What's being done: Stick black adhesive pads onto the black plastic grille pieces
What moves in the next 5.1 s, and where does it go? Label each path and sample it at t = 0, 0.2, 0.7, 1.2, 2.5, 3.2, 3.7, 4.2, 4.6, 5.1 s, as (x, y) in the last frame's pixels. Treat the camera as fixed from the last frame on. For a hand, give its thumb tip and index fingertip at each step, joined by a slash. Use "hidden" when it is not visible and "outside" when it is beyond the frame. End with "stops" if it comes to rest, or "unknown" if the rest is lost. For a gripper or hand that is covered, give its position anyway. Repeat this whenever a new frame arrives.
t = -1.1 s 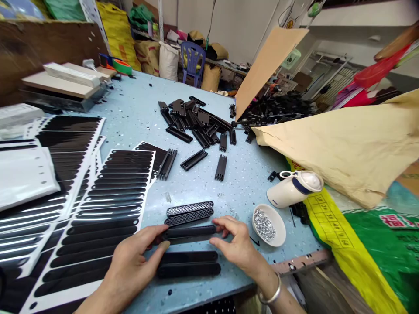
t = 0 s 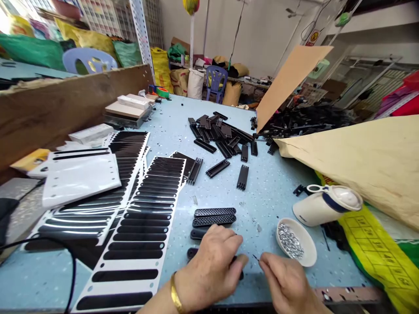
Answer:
thin black pick tool: (257, 259) (247, 266) (248, 244) (246, 235) (252, 228) hidden hidden hidden hidden hidden
left hand: (239, 254)/(243, 254) (241, 263)/(240, 280) (234, 243)/(236, 236) (225, 237)/(237, 235) (227, 235)/(236, 237) (208, 236)/(217, 232) (194, 236)/(203, 236) stops
right hand: (263, 264)/(261, 278) (255, 271)/(250, 289) (253, 248)/(243, 255) (249, 237)/(242, 244) (260, 237)/(249, 230) (239, 231)/(239, 238) (233, 227)/(236, 237) (240, 226)/(243, 236) (239, 227)/(242, 237) (240, 228)/(242, 240)

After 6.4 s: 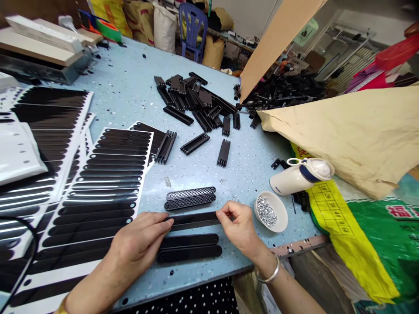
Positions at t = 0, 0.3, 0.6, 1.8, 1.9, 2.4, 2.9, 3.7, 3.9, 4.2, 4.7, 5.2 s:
black plastic grille piece with pad: (192, 222) (192, 221) (191, 220) (193, 222) (195, 221) (196, 221) (191, 228) stops
white sheet of black adhesive pads: (100, 202) (100, 202) (100, 202) (100, 202) (100, 202) (100, 202) (100, 202) (90, 234) (86, 269) (90, 268) (83, 263) (91, 234)
black adhesive pad: hidden hidden hidden hidden hidden hidden hidden hidden hidden hidden outside (161, 212)
left hand: (164, 228)/(176, 224) (166, 229)/(177, 224) (164, 228)/(177, 224) (175, 235)/(187, 232) (187, 232)/(200, 234) (189, 231)/(200, 235) (162, 266)/(177, 254) outside outside outside outside outside
right hand: (220, 211)/(222, 222) (219, 211)/(223, 223) (219, 212)/(219, 215) (218, 212)/(217, 228) (209, 215)/(209, 227) (207, 223)/(208, 225) (205, 225)/(202, 227) outside outside outside outside (158, 233)/(162, 213)

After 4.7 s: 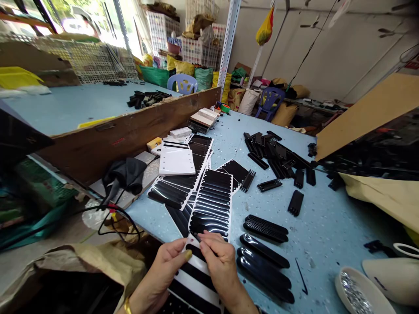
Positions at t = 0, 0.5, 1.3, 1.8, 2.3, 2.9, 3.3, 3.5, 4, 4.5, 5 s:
white sheet of black adhesive pads: (208, 225) (207, 213) (217, 195) stops
black adhesive pad: (204, 240) (277, 211) (275, 239) (284, 226) (269, 223) stops
left hand: (197, 251)/(203, 245) (185, 233)/(180, 213) (255, 233)/(249, 231) (253, 217)/(253, 214) (252, 219)/(254, 217) (250, 219)/(251, 218) (250, 218)/(252, 218) (250, 218)/(252, 218) (250, 218)/(251, 218) (252, 212)/(253, 217) (253, 212)/(251, 219)
right hand: (203, 243)/(193, 243) (275, 221)/(275, 212) (298, 260)/(292, 255) (288, 230)/(286, 229) (281, 230)/(278, 225) (276, 229)/(273, 224) stops

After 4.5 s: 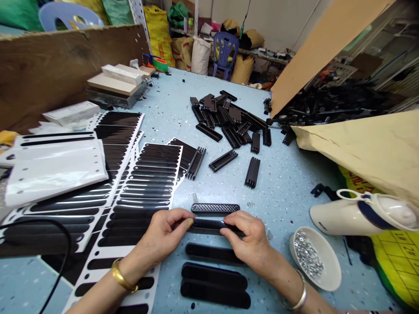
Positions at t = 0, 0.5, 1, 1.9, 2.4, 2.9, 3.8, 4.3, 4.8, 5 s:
black plastic grille piece: (213, 228) (213, 227) (213, 226) (213, 232) (214, 242) stops
white sheet of black adhesive pads: (137, 212) (137, 212) (137, 212) (137, 212) (137, 212) (128, 250) (149, 263) (141, 220) (135, 185) (135, 185)
black adhesive pad: (213, 224) (214, 224) (214, 224) (214, 230) (214, 233) stops
black adhesive pad: hidden hidden hidden hidden hidden hidden outside (156, 301) (213, 269) (210, 270)
left hand: (193, 219)/(197, 223) (196, 217)/(196, 226) (197, 218)/(196, 225) (194, 224)/(192, 233) (131, 262)/(142, 237) outside outside unknown
right hand: (224, 227)/(222, 226) (225, 227)/(222, 222) (224, 229)/(223, 222) (245, 229)/(238, 230) (282, 258)/(263, 242) outside outside unknown

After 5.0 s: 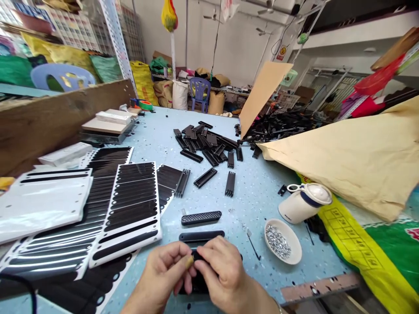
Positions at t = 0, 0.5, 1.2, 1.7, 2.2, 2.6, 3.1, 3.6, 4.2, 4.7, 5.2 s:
black adhesive pad: (199, 256) (202, 237) (210, 222) (201, 217) stops
left hand: (200, 253)/(195, 267) (190, 238)/(187, 245) (181, 233)/(185, 226) (183, 222)/(187, 219) stops
right hand: (203, 260)/(195, 256) (219, 242)/(210, 238) (219, 226)/(214, 226) (208, 217)/(205, 219) stops

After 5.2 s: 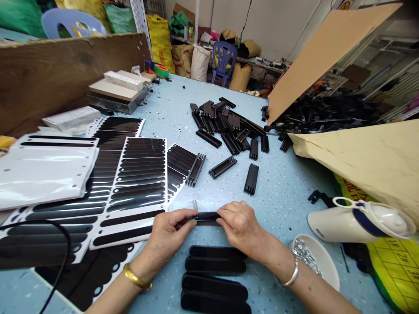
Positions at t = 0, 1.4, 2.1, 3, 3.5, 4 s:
black plastic grille piece: (213, 219) (215, 217) (217, 216) (215, 247) (212, 247) (225, 259)
black plastic grille piece with pad: (215, 285) (215, 285) (215, 285) (215, 285) (207, 278) (200, 270)
black plastic grille piece with pad: (215, 303) (215, 303) (215, 303) (215, 303) (203, 289) (191, 277)
black adhesive pad: (212, 215) (215, 215) (217, 214) (215, 245) hidden hidden
left hand: (195, 220)/(199, 214) (195, 219)/(201, 218) (195, 220)/(199, 217) (202, 236)/(203, 242) (199, 272)/(208, 251) (217, 312)/(198, 302)
right hand: (220, 218)/(217, 219) (219, 219)/(215, 213) (244, 204)/(237, 203) (228, 243)/(219, 247) (224, 237)/(221, 238) (211, 279)/(225, 268)

